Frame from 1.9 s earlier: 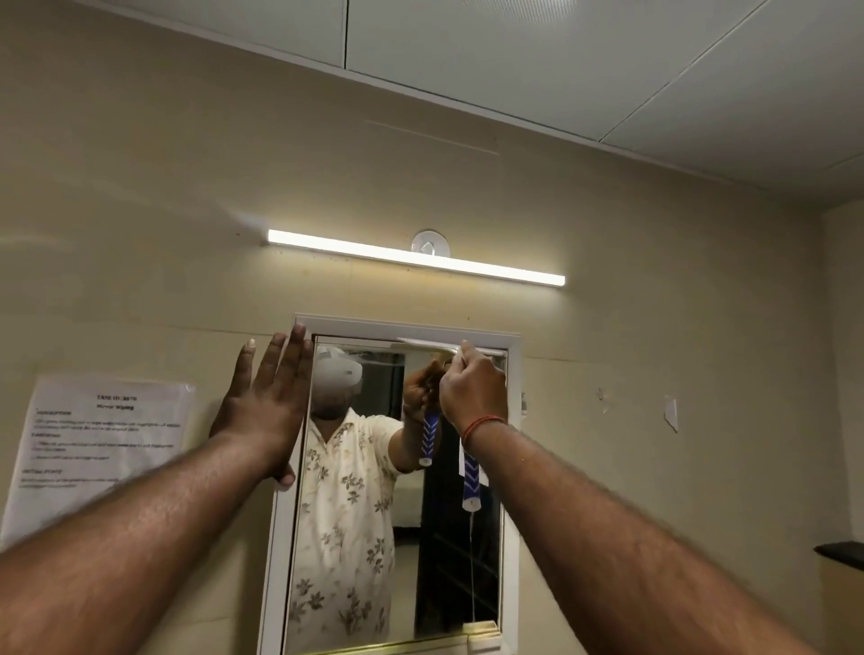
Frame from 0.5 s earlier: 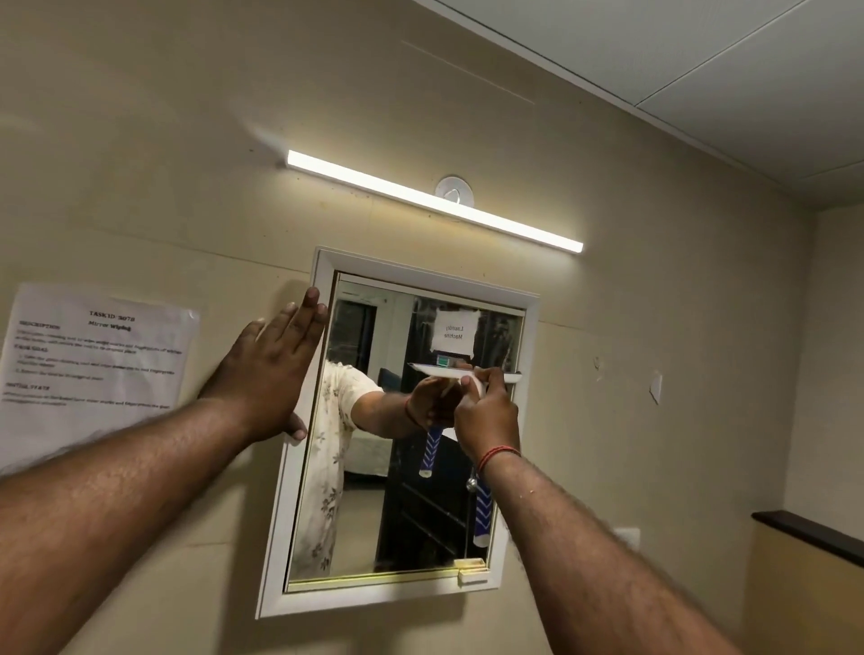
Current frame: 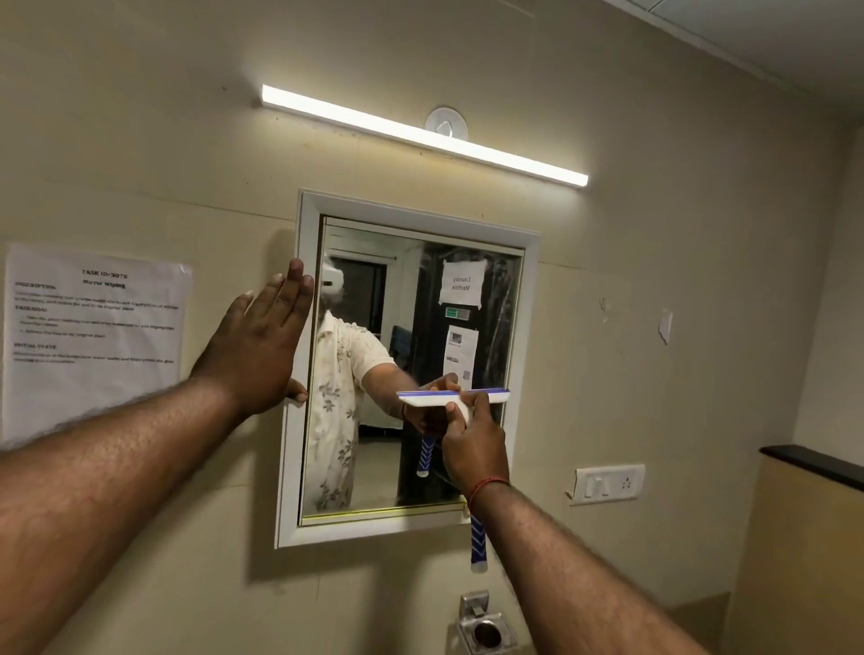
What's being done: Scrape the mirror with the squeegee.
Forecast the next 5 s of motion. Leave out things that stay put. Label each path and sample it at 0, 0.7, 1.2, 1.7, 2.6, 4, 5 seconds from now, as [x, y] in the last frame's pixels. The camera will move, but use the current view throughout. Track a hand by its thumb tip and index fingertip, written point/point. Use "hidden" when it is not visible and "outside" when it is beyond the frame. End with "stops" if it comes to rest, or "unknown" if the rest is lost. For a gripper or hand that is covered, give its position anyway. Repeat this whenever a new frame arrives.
white squeegee with blue handle: [471, 459] [460, 366] [481, 301] [482, 308] [483, 313] [466, 466] [460, 575]
left hand: [311, 406]/[301, 272] [298, 418]/[300, 286] [286, 427]/[293, 300] [287, 434]/[293, 305] [292, 417]/[295, 293] [291, 497]/[295, 386] [288, 561]/[295, 448]
right hand: [455, 405]/[458, 391] [456, 307]/[460, 290] [474, 241]/[485, 233] [472, 245]/[485, 236] [468, 250]/[479, 243] [452, 413]/[459, 398] [437, 515]/[447, 503]

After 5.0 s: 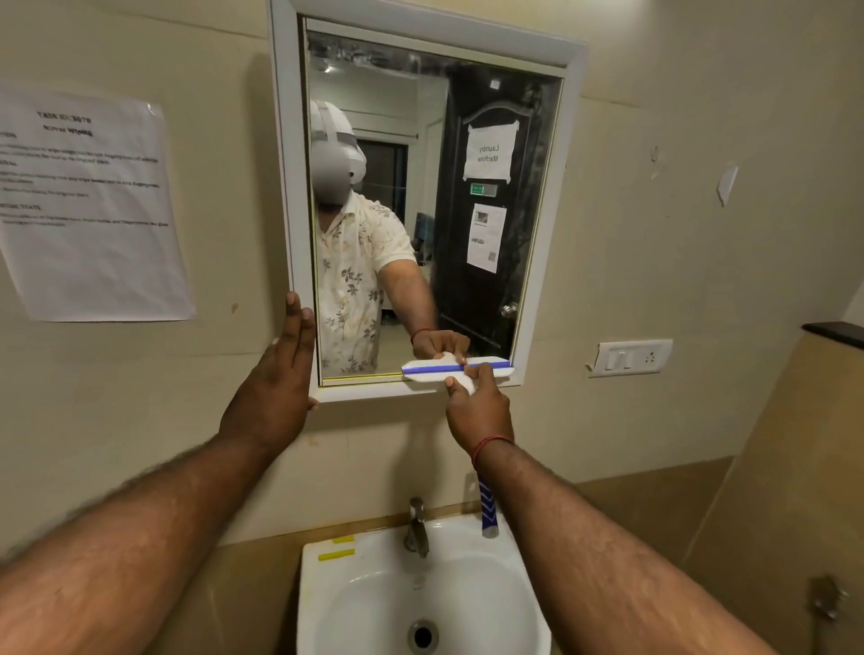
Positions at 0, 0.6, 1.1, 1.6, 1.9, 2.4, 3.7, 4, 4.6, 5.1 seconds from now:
white squeegee with blue handle: [477, 429] [476, 407] [477, 404] [472, 438] [480, 441] [435, 228] [407, 138] [403, 138] [410, 136] [398, 243]
left hand: [312, 415]/[305, 311] [311, 445]/[292, 325] [315, 353]/[291, 207] [313, 357]/[291, 205] [313, 355]/[291, 202] [285, 239]/[276, 91] [306, 191]/[280, 20] [304, 197]/[280, 44] [307, 205]/[283, 51] [310, 310]/[283, 176]
right hand: [454, 378]/[464, 368] [448, 371]/[460, 362] [450, 373]/[462, 360] [443, 418]/[452, 407] [446, 397]/[455, 394] [416, 144]/[411, 126] [371, 41]/[369, 29] [381, 30]/[385, 25] [366, 38]/[368, 28] [364, 170]/[369, 138]

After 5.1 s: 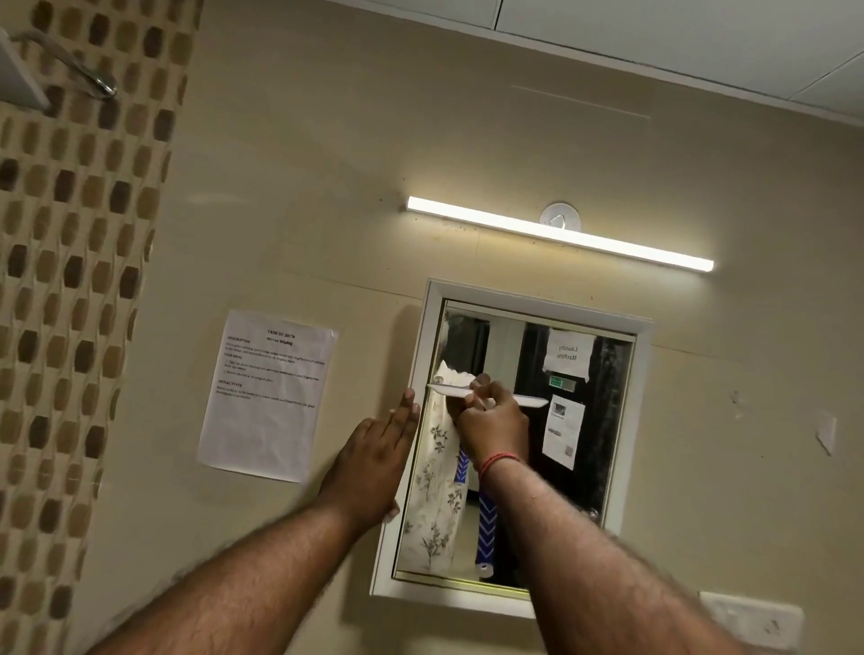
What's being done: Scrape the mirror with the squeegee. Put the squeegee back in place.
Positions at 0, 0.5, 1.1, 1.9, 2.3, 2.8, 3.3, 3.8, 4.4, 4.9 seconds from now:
white squeegee with blue handle: [489, 459] [463, 560] outside outside outside outside outside outside outside outside
left hand: [404, 503]/[412, 399] [378, 616]/[391, 499] outside/[382, 555] outside/[384, 559] outside/[384, 567] outside/[376, 593] outside outside outside outside
right hand: [470, 398]/[476, 375] [452, 499]/[454, 477] [437, 592]/[441, 583] [489, 572]/[493, 568] [493, 586]/[499, 589] [489, 595]/[492, 596] outside outside outside outside

